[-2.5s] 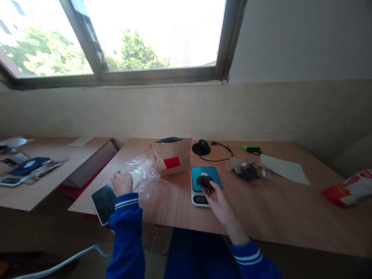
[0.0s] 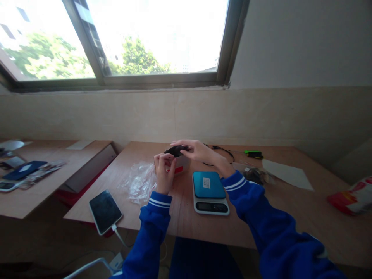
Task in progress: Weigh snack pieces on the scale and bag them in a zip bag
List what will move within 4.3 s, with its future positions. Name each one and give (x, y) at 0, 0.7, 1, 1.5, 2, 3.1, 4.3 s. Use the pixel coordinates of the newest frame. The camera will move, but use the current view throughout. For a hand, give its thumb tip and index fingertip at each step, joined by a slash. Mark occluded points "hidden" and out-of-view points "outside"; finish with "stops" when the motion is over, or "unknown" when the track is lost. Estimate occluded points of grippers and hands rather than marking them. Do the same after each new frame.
clear zip bag of mixed snacks: (250, 174) (247, 175) (246, 176) (253, 214) (212, 205) (217, 213) (227, 212)
left hand: (175, 160)/(173, 157) (173, 159)/(169, 145) (173, 173)/(168, 159) (226, 210)/(223, 201) (222, 207)/(213, 212) (226, 212)/(222, 216) (212, 211)/(211, 206)
right hand: (182, 152)/(170, 145) (228, 168)/(222, 164) (252, 177)/(249, 172) (259, 190)/(254, 193) (226, 210)/(217, 196) (226, 216)/(215, 211) (248, 206)/(242, 207)

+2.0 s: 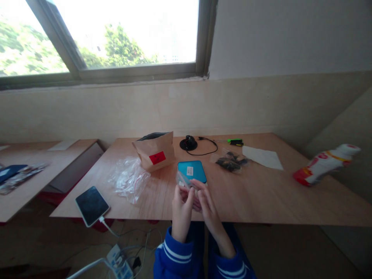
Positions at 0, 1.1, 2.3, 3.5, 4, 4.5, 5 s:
clear zip bag of mixed snacks: (187, 188) (190, 194) (201, 192) (194, 199) (192, 197) (192, 198) (185, 196)
left hand: (195, 188)/(189, 194) (199, 193)/(197, 197) (189, 193)/(190, 190) (184, 193)/(189, 192) (180, 192)/(188, 194) (178, 191)/(187, 196) (174, 188)/(181, 196)
right hand: (200, 191)/(195, 181) (199, 196)/(191, 193) (217, 185)/(215, 188) (196, 199)/(193, 192) (193, 197)/(193, 190) (187, 201)/(185, 196) (187, 186)/(186, 185)

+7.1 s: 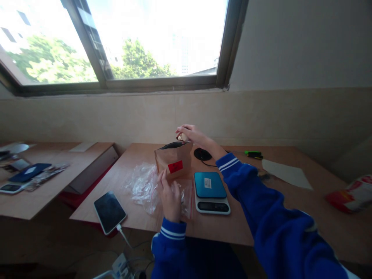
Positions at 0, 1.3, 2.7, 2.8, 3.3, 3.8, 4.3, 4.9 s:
clear zip bag of mixed snacks: (184, 201) (184, 201) (185, 203) (186, 204) (188, 204) (190, 204) (191, 206) (187, 201)
handful of brown and pale snack pieces: (182, 137) (182, 154) hidden hidden hidden hidden hidden hidden
left hand: (174, 182)/(167, 170) (180, 167)/(179, 165) (174, 194)/(172, 193) (177, 193)/(175, 192) (179, 188)/(176, 189) (179, 188)/(177, 189) (180, 187)/(179, 187) (172, 187)/(173, 188)
right hand: (177, 129)/(176, 133) (175, 159)/(171, 155) (189, 199)/(189, 195) (189, 201)/(187, 197) (188, 223)/(184, 203) (192, 218)/(186, 200) (186, 222)/(184, 195) (190, 209)/(188, 191)

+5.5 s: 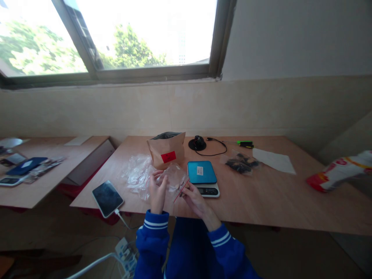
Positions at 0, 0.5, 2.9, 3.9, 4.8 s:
clear zip bag of mixed snacks: (174, 181) (145, 177) (141, 166) stops
clear zip bag of dark snacks: (239, 166) (239, 166) (240, 171) (214, 187) (211, 194)
left hand: (167, 175)/(162, 173) (131, 170)/(124, 167) (169, 162)/(163, 150) (205, 188)/(198, 186) (209, 191)/(211, 199)
right hand: (180, 188)/(181, 183) (187, 184)/(188, 180) (243, 177)/(244, 171) (218, 190)/(216, 193) (219, 197)/(208, 189)

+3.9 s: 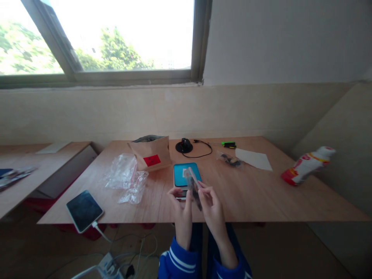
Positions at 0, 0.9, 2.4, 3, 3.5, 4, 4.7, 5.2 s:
clear zip bag of dark snacks: (194, 188) (190, 195) (193, 194) (184, 199) (182, 200) (174, 191) (131, 181) (121, 182)
handful of dark and brown snack slices: hidden hidden hidden hidden hidden (187, 186) (188, 150) (150, 129)
left hand: (188, 190)/(182, 188) (191, 193)/(193, 200) (187, 196)/(188, 190) (180, 189)/(181, 190) (175, 185)/(176, 191) (163, 187)/(167, 188) (121, 183)/(108, 186) (154, 150)/(153, 143)
right hand: (199, 191)/(198, 194) (199, 198)/(189, 191) (202, 190)/(200, 185) (183, 195)/(179, 189) (187, 192)/(185, 190) (188, 177)/(189, 176) (193, 145)/(189, 142) (149, 118)/(148, 120)

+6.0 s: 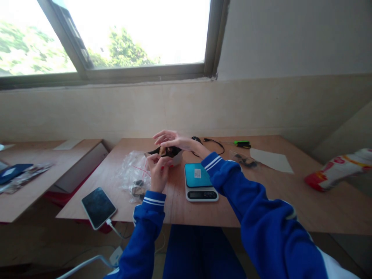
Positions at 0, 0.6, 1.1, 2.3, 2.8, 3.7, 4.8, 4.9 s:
brown paper pouch with red label: (169, 157) (162, 152) stops
clear zip bag of dark snacks: (138, 183) (138, 183) (142, 186) (159, 187) (160, 183) (158, 186) (131, 171) (129, 169)
brown snack piece: hidden hidden hidden (171, 190) (175, 173) hidden hidden hidden
round dark snack piece: hidden hidden hidden hidden hidden (155, 196) (173, 126) (163, 127)
left hand: (169, 161)/(170, 159) (152, 164)/(145, 155) (138, 187)/(131, 189) (156, 180)/(155, 177) (152, 181)/(148, 178) (148, 185)/(146, 183) (114, 178)/(111, 175) (113, 172)/(109, 169)
right hand: (162, 146)/(154, 139) (171, 142)/(165, 140) (159, 174)/(150, 175) (162, 199)/(160, 190) (177, 173)/(174, 169) (175, 143)/(168, 144) (172, 134)/(176, 126) (164, 133)/(164, 122)

